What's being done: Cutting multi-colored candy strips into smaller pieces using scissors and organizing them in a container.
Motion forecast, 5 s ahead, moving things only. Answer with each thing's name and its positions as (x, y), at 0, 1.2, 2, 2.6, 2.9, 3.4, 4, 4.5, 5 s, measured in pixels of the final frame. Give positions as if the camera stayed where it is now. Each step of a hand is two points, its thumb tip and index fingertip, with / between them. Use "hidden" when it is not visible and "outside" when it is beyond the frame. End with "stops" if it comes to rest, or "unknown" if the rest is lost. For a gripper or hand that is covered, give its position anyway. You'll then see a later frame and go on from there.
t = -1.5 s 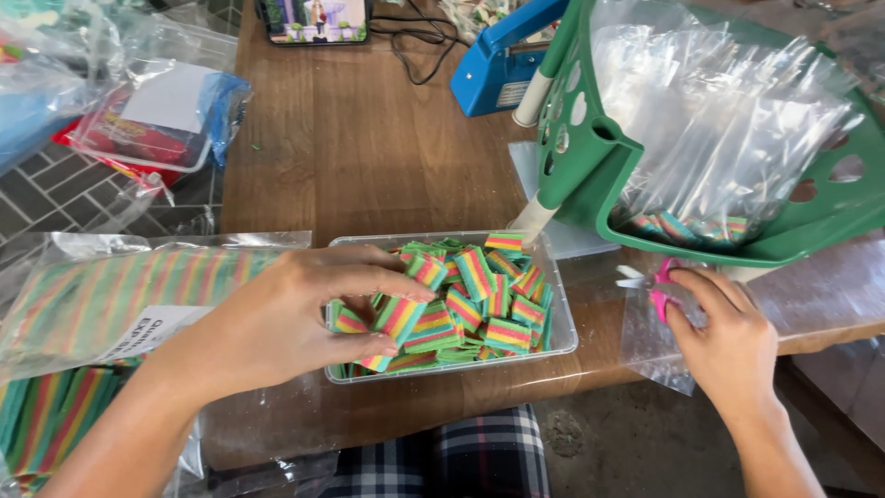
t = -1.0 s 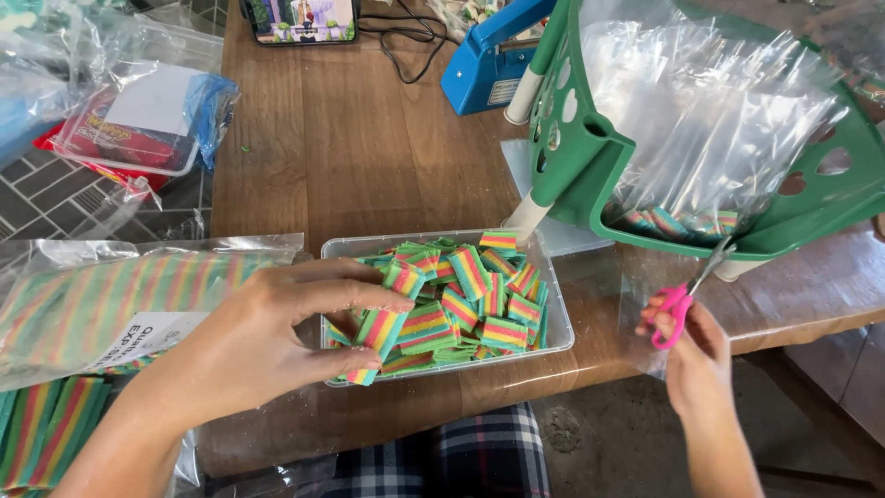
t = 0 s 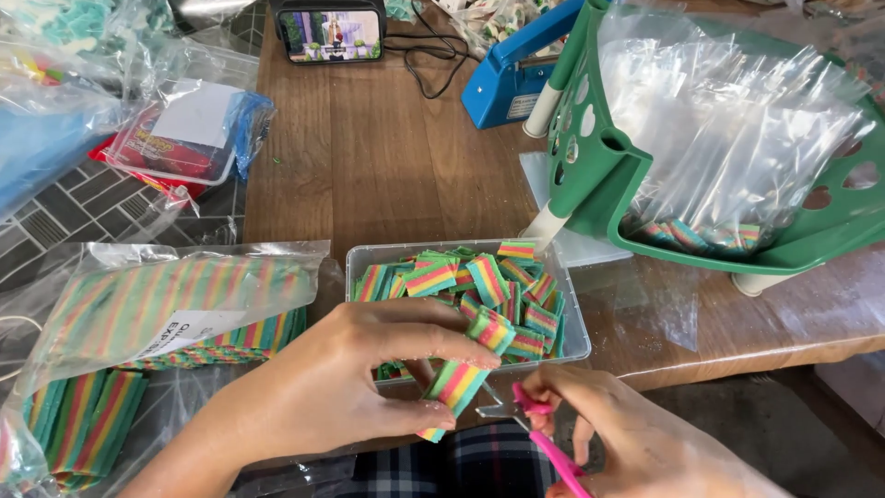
pink-handled scissors: (532, 429) (518, 417) (524, 418) (621, 319) (614, 297) (628, 279) stops
stack of rainbow candy strips: (465, 373) (467, 379) (463, 381) (424, 306) (409, 319) (417, 327) hidden hidden hidden
left hand: (446, 417)/(486, 365) (444, 418)/(497, 376) (449, 421)/(496, 379) (380, 310)/(421, 304) (404, 356)/(389, 334) (391, 349)/(391, 315) (403, 323)/(408, 317) (418, 359)/(435, 300) (375, 338)/(384, 277)
right hand: (539, 488)/(517, 383) (530, 493)/(510, 423) (512, 472)/(573, 447) (615, 371)/(640, 311) (632, 295)/(636, 279) (438, 339)/(446, 314) (574, 285)/(533, 262) (530, 300)/(524, 269) (565, 276)/(556, 247)

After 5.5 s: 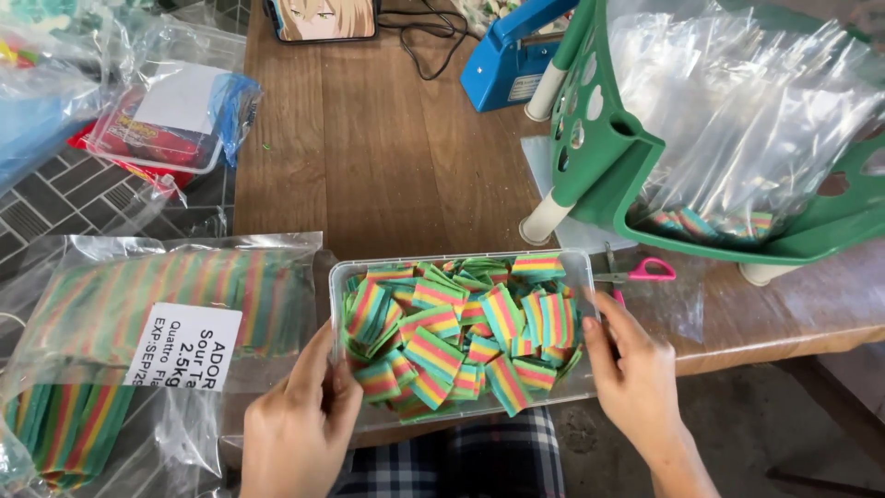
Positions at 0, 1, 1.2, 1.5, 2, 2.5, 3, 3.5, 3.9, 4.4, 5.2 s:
clear plastic container of candy pieces: (463, 338) (465, 310) (459, 322) (461, 298) (461, 298) (461, 298) (461, 298) (461, 298) (456, 298) (469, 301) (467, 296)
left hand: (340, 369)/(336, 322) (345, 353)/(364, 291) (343, 346)/(344, 277) (385, 298)/(366, 256) (448, 289)/(451, 240) (418, 316)/(435, 279) (477, 313)/(479, 259) (381, 338)/(363, 308) (342, 336)/(340, 304) (349, 321)/(345, 291) (399, 308)/(408, 272)
right hand: (589, 319)/(585, 287) (575, 295)/(560, 266) (566, 290)/(550, 261) (520, 339)/(520, 310) (475, 322)/(458, 247) (531, 268)/(514, 252) (524, 330)/(499, 262) (586, 282)/(573, 259) (566, 288)/(560, 279) (482, 270)/(471, 244) (541, 261)/(519, 257)

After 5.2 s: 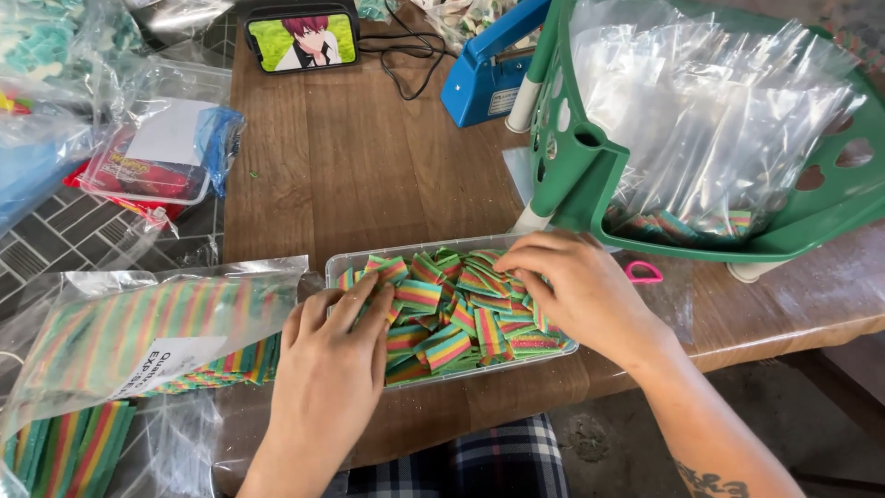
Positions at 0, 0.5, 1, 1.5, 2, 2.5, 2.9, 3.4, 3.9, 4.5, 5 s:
bunch of rainbow candy strips: (100, 448) (100, 448) (100, 448) (100, 448) (100, 448) (100, 448) (100, 448) (118, 420) (123, 429) (305, 482) (443, 350)
left hand: (382, 326)/(389, 290) (412, 335)/(423, 318) (335, 367)/(318, 345) (310, 397)/(304, 357) (132, 468)/(82, 436) (125, 466)/(106, 439) outside/(101, 469) (114, 438)/(108, 437) (130, 447)/(110, 424) (335, 472)/(285, 448) (446, 350)/(443, 315)
right hand: (519, 272)/(498, 270) (541, 315)/(529, 290) (563, 307)/(560, 282) (570, 303)/(583, 266) (584, 378)/(586, 350) (575, 417)/(568, 394) (530, 429)/(521, 414) (520, 439)/(508, 428) (522, 445)/(512, 434) (437, 483)/(425, 450) (471, 340)/(475, 272)

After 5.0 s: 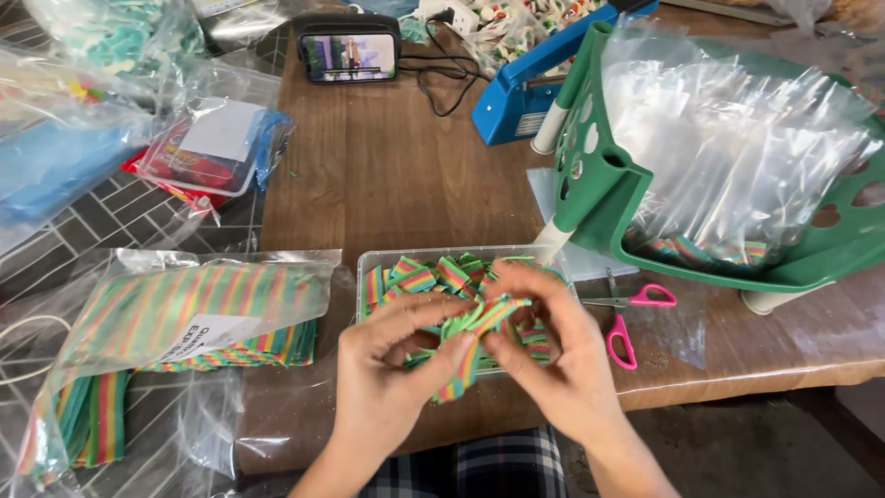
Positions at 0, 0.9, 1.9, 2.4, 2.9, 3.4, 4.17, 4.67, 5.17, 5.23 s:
bunch of rainbow candy strips: (470, 339) (493, 306) (498, 362) (504, 440) (509, 411) (483, 359) (483, 368) (478, 377) (588, 478) (574, 470)
left hand: (470, 342)/(469, 310) (483, 309)/(487, 303) (501, 381)/(495, 378) (427, 291)/(420, 271) (454, 295)/(456, 290) (479, 359)/(481, 343) (480, 370)/(478, 363) (457, 344)/(456, 335) (343, 290)/(328, 276) (353, 300)/(340, 286)
right hand: (493, 335)/(502, 272) (503, 291)/(516, 286) (505, 369)/(503, 346) (529, 445)/(531, 435) (530, 409)/(531, 407) (501, 358)/(513, 347) (505, 361)/(505, 357) (521, 390)/(518, 392) (609, 489)/(621, 488) (635, 495)/(624, 489)

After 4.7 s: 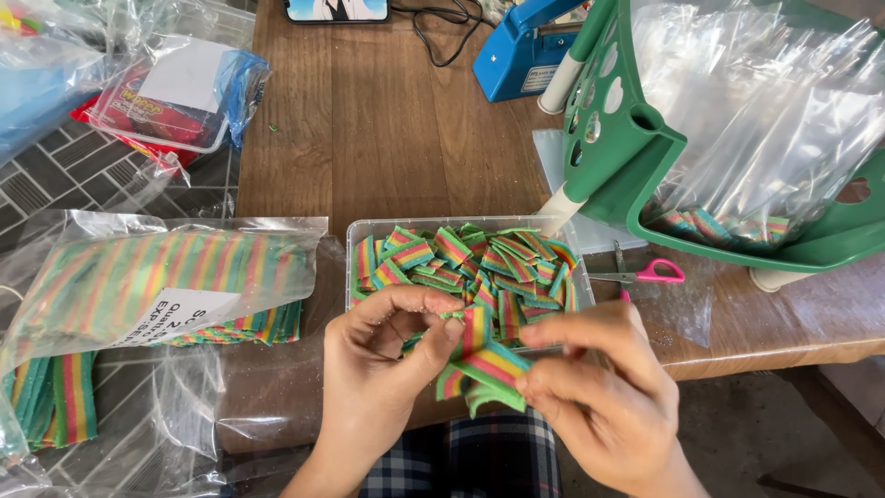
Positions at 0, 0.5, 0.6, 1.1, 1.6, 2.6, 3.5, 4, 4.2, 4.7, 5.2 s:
bunch of rainbow candy strips: (484, 371) (601, 477) (586, 468) (516, 420) (534, 423) hidden (549, 443) (548, 441) (552, 443) (557, 442) (576, 440)
left hand: (456, 324)/(454, 313) (325, 262)/(306, 246) (337, 274)/(321, 258) (516, 415)/(498, 396) (529, 435)/(514, 416) (372, 276)/(312, 268) (543, 443)/(505, 408) (542, 449)/(530, 430) (545, 448)/(531, 433) (533, 471)/(514, 438) (545, 492)/(532, 438)
right hand: (528, 379)/(525, 381) (618, 482)/(630, 480) (647, 492)/(634, 482) (534, 437)/(552, 427) (536, 434)/(562, 422) unknown

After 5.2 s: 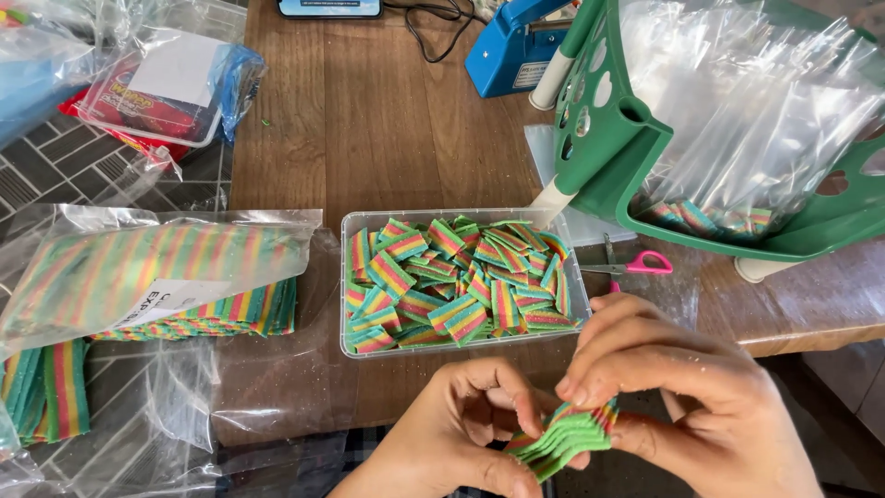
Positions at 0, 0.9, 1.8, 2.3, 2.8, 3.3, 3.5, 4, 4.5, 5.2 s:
pink-handled scissors: (621, 273) (621, 273) (621, 273) (621, 287) (623, 277) (668, 299) (671, 353) (571, 379) (559, 362) (560, 372)
bunch of rainbow candy strips: (567, 436) (558, 420) (463, 331) (454, 349) (429, 336) (427, 324) (464, 318) (510, 341) (504, 342) (504, 348)
left hand: (537, 488)/(524, 435) (562, 493)/(549, 370) (478, 400)/(494, 318) (463, 423)/(484, 324) (430, 411)/(448, 300) (438, 397)/(451, 298) (461, 384)/(497, 310) (500, 411)/(559, 330) (487, 352)/(554, 324) (472, 381)/(558, 335)
right hand: (598, 430)/(581, 406) (601, 401)/(592, 373) (632, 316)/(646, 262) (622, 317)/(639, 278) (617, 305)/(633, 280) (648, 343)/(678, 288) (657, 431)/(645, 338) (572, 467)/(536, 350) (566, 441)/(557, 367) (574, 460)/(548, 372)

